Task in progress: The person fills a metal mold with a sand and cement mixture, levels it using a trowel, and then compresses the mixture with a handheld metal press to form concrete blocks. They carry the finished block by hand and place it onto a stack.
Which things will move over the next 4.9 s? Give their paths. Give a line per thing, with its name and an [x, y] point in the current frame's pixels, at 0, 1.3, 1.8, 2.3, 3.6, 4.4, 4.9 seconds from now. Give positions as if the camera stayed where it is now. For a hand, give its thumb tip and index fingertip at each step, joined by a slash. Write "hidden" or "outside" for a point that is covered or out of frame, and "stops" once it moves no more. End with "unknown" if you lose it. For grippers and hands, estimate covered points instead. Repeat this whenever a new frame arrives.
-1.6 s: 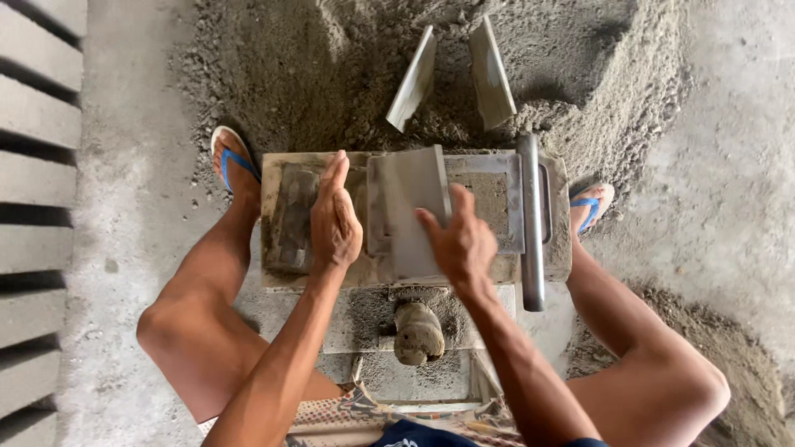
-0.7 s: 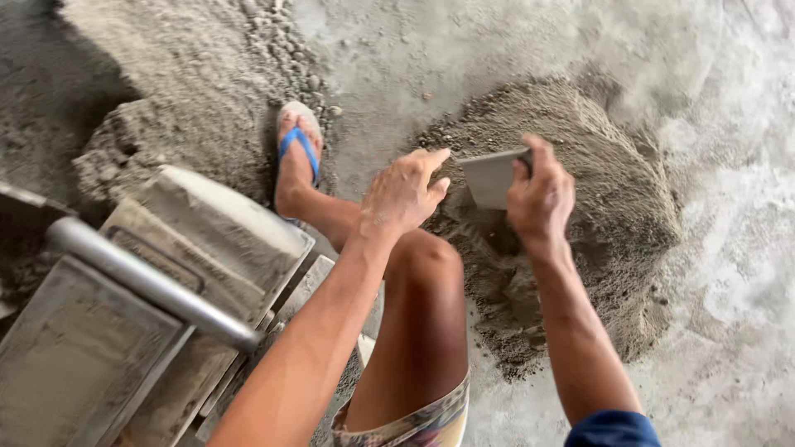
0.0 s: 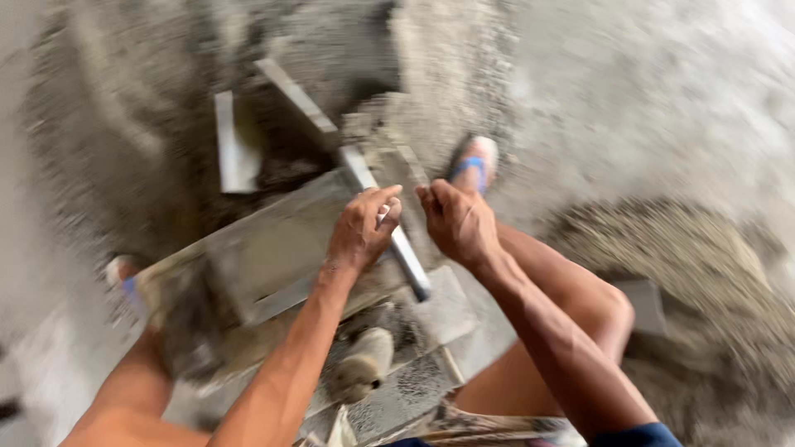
steel pipe: [386, 225] [381, 229] [378, 226] [386, 245] [314, 291] [291, 292] [302, 287]
dark metal press plate with handle: [193, 320] [306, 245] [311, 244] [305, 243] [298, 245] stops
left hand: [399, 211]/[402, 196] [310, 264]/[283, 237] [320, 261]/[293, 239] [322, 255]/[291, 220] [287, 300]/[244, 246] stops
right hand: [421, 199]/[433, 214] [400, 225]/[403, 232] [390, 221]/[397, 214] [386, 242]/[380, 213] [283, 276]/[303, 298] [260, 278]/[284, 296] [267, 281]/[298, 293]

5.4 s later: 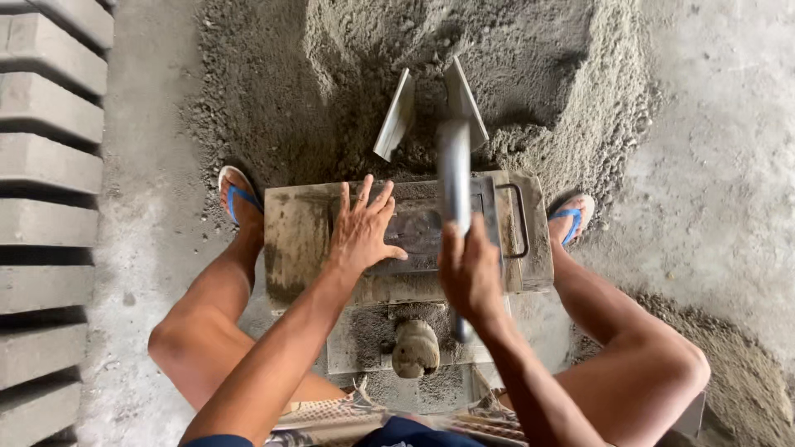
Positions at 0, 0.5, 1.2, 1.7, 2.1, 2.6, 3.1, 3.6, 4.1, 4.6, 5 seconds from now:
steel pipe: [457, 223] [441, 274] [531, 237] [522, 221] stops
dark metal press plate with handle: [420, 228] [421, 228] [427, 236] [426, 261] [417, 189] [431, 369] [429, 358] [429, 358] [430, 353] [370, 265] [289, 241]
rectangular metal mold with handles: [424, 230] [424, 230] [426, 241] [424, 265] [417, 196] [431, 373] [429, 357] [417, 339] stops
left hand: [411, 265]/[392, 207] [409, 268]/[391, 208] [342, 204]/[330, 216] [343, 229]/[331, 240] [338, 157]/[325, 178] [343, 313]/[342, 334] [354, 319]/[356, 340] [344, 325]/[341, 354] [449, 383]/[438, 341] [380, 292]/[354, 262] [311, 242]/[285, 233]
right hand: [450, 226]/[447, 241] [425, 251]/[430, 277] [524, 240]/[534, 235] [501, 217]/[499, 217] [492, 152]/[490, 151] [527, 340]/[523, 342] [510, 316]/[496, 333] [512, 322]/[507, 320] [485, 370]/[489, 334] [399, 281]/[393, 239] [311, 223]/[300, 190]

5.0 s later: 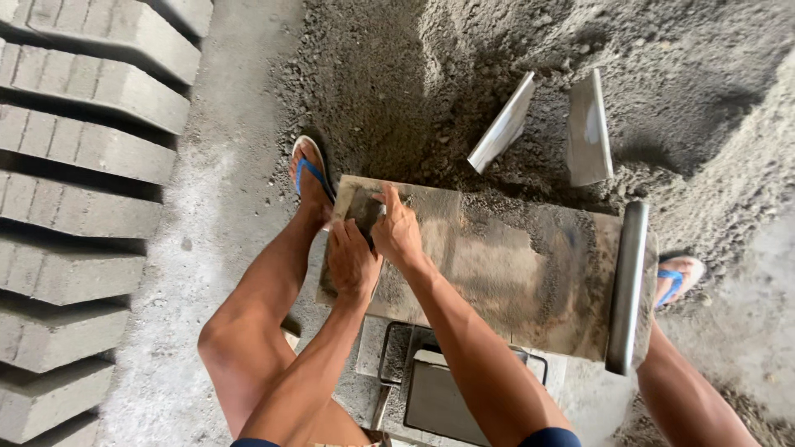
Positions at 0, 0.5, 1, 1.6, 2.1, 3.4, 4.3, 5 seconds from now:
dark metal press plate with handle: [354, 236] [369, 247] stops
fresh concrete block: [457, 397] [457, 397] [475, 389] hidden hidden outside outside outside
left hand: [376, 242]/[351, 226] [390, 310]/[406, 322] [412, 322]/[433, 341] unknown
right hand: [384, 225]/[380, 187] [612, 372]/[598, 364] [552, 374]/[521, 371] unknown

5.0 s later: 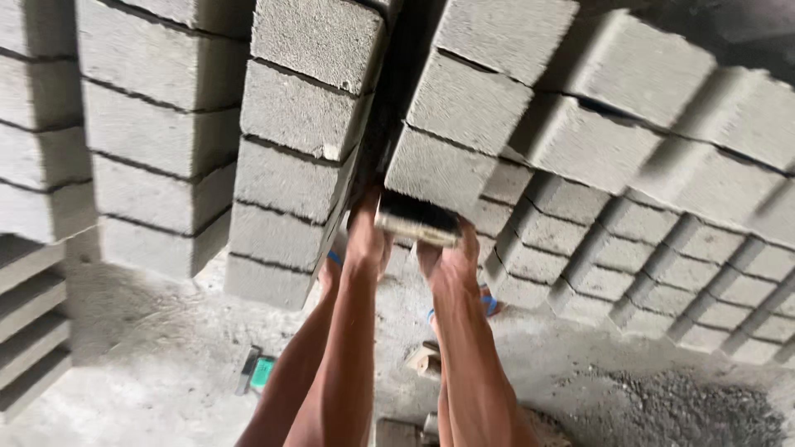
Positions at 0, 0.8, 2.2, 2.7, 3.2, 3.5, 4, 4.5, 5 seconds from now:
black rectangular base board: [419, 220] outside outside outside outside stops
left hand: [379, 226]/[380, 196] outside outside outside outside outside outside outside outside
right hand: [462, 219]/[448, 204] outside outside outside outside outside outside outside outside

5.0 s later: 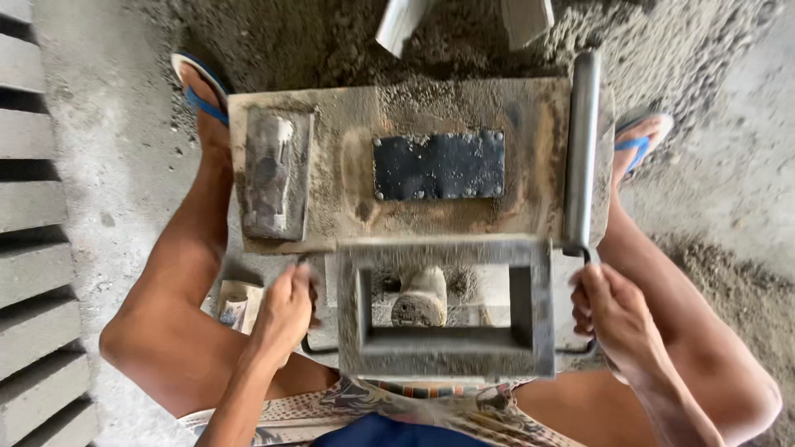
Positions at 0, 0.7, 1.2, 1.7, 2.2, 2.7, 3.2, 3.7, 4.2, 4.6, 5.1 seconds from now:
pale metal scooping plate: [402, 21] [402, 21] outside outside outside outside outside outside [428, 120] [333, 22] [355, 63]
gray metal scooping plate: [527, 20] [527, 20] outside outside outside outside outside [557, 16] [471, 174] [466, 39] [427, 83]
rectangular metal mold with handles: [445, 309] [447, 150] stops
left hand: [305, 266]/[307, 275] [322, 64]/[316, 56] outside outside outside/[352, 6] [380, 1]/[379, 3] [379, 21]/[383, 18] [406, 34]/[393, 48] [377, 119]/[406, 118] [337, 28]/[321, 18] [363, 116]/[342, 87]
right hand: [585, 267]/[575, 296] [586, 78]/[593, 76] outside outside outside outside/[497, 11] outside/[554, 16] [581, 59]/[565, 68] [507, 185]/[512, 186] [490, 28]/[491, 37] [472, 83]/[437, 73]

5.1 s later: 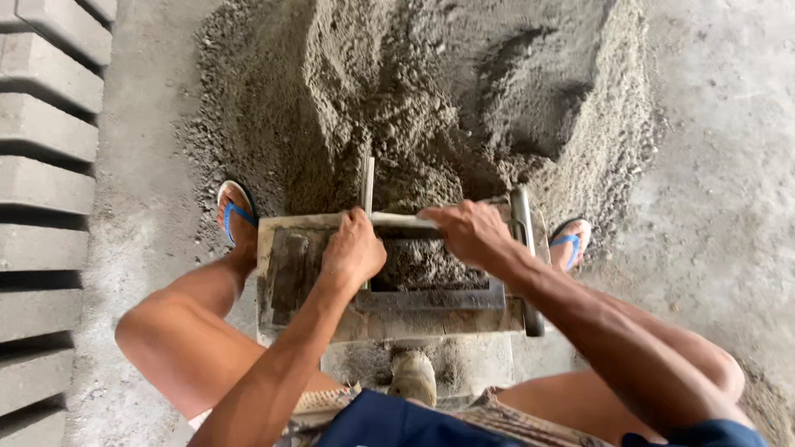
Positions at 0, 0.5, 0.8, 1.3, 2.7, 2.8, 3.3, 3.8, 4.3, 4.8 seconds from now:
pale metal scooping plate: [368, 211] [399, 239] [427, 231] [319, 246] [402, 156] stops
gray metal scooping plate: [416, 225] [459, 243] [449, 347] [547, 288] [469, 153] stops
steel pipe: [527, 258] [527, 258] [527, 258] [527, 258] [527, 258] [527, 258] [527, 258] [527, 258] [526, 263] [545, 251]
wooden tamper with handle: hidden hidden hidden hidden hidden hidden [227, 427] [97, 348] [421, 260] [440, 254]
left hand: [374, 246]/[358, 226] [406, 298]/[391, 273] [403, 252]/[424, 233] [314, 273]/[308, 255] [249, 239]/[249, 242] [192, 273]/[193, 262] [255, 412]/[233, 406] [100, 339]/[84, 320] [469, 280]/[446, 242] [485, 280]/[468, 243]
right hand: [445, 226]/[422, 219] [484, 282]/[474, 241] [493, 316]/[473, 317] [550, 303]/[558, 314] [468, 220]/[468, 226] [363, 217]/[366, 220] [176, 411]/[195, 404] [186, 296]/[210, 299] [522, 247]/[532, 245] [535, 242]/[542, 251]

